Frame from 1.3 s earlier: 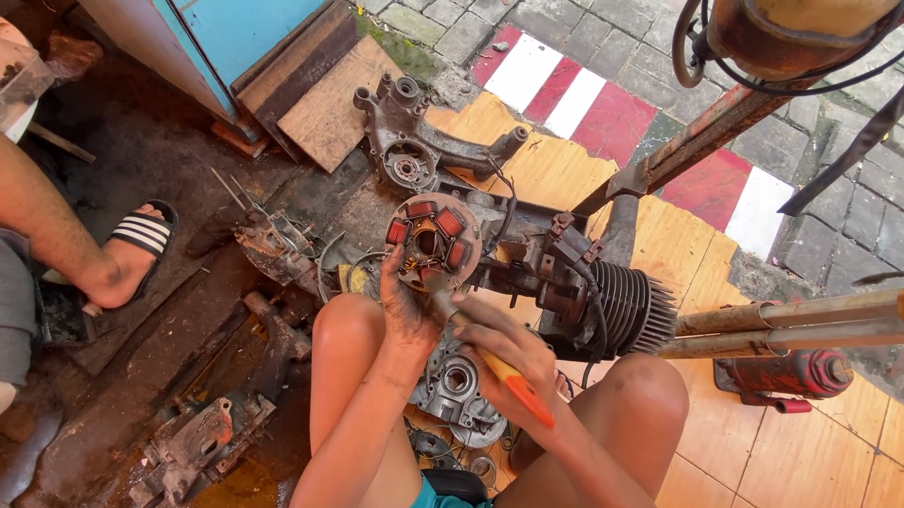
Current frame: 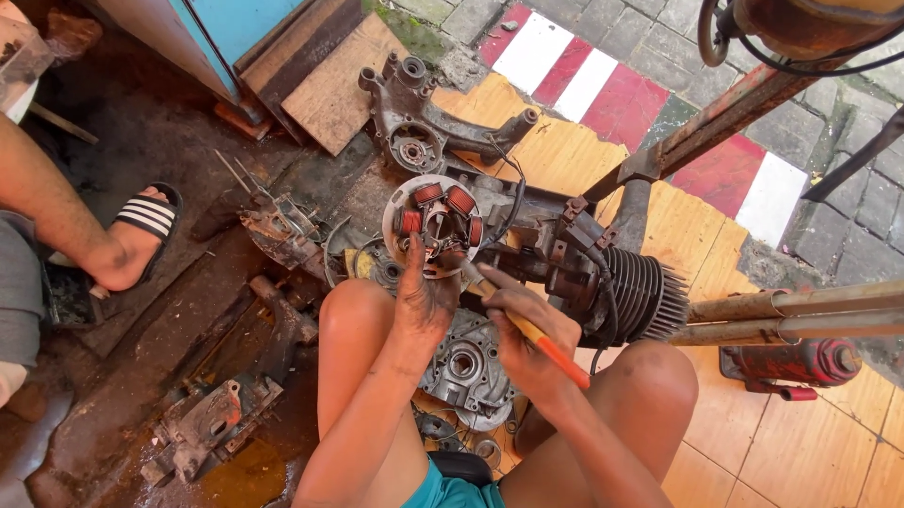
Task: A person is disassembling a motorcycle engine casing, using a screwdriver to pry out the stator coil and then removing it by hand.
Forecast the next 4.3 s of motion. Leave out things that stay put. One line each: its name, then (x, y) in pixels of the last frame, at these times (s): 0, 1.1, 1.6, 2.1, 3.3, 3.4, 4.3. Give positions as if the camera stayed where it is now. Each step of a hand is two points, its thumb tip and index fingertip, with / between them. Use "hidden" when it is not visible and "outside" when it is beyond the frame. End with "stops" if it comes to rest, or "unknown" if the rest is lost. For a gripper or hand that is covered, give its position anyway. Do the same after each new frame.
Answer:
round stator plate with red coils: (432, 226) (443, 228) (448, 231) (452, 233) (472, 251) (472, 250) (482, 264)
paintbrush with orange-red handle: (523, 323) (534, 323) (561, 312) (571, 314) (587, 324) (596, 315) (571, 327)
left hand: (416, 240)/(428, 228) (397, 223)/(433, 204) (411, 225)/(440, 210) (428, 238)/(437, 214) (441, 252)/(455, 244) (446, 252)/(457, 242) (466, 267)/(457, 264)
right hand: (490, 303)/(484, 305) (507, 303)/(497, 306) (517, 293)/(516, 299) (535, 293)/(527, 295) (520, 301)/(544, 315) (538, 283)/(559, 291) (517, 290)/(546, 314)

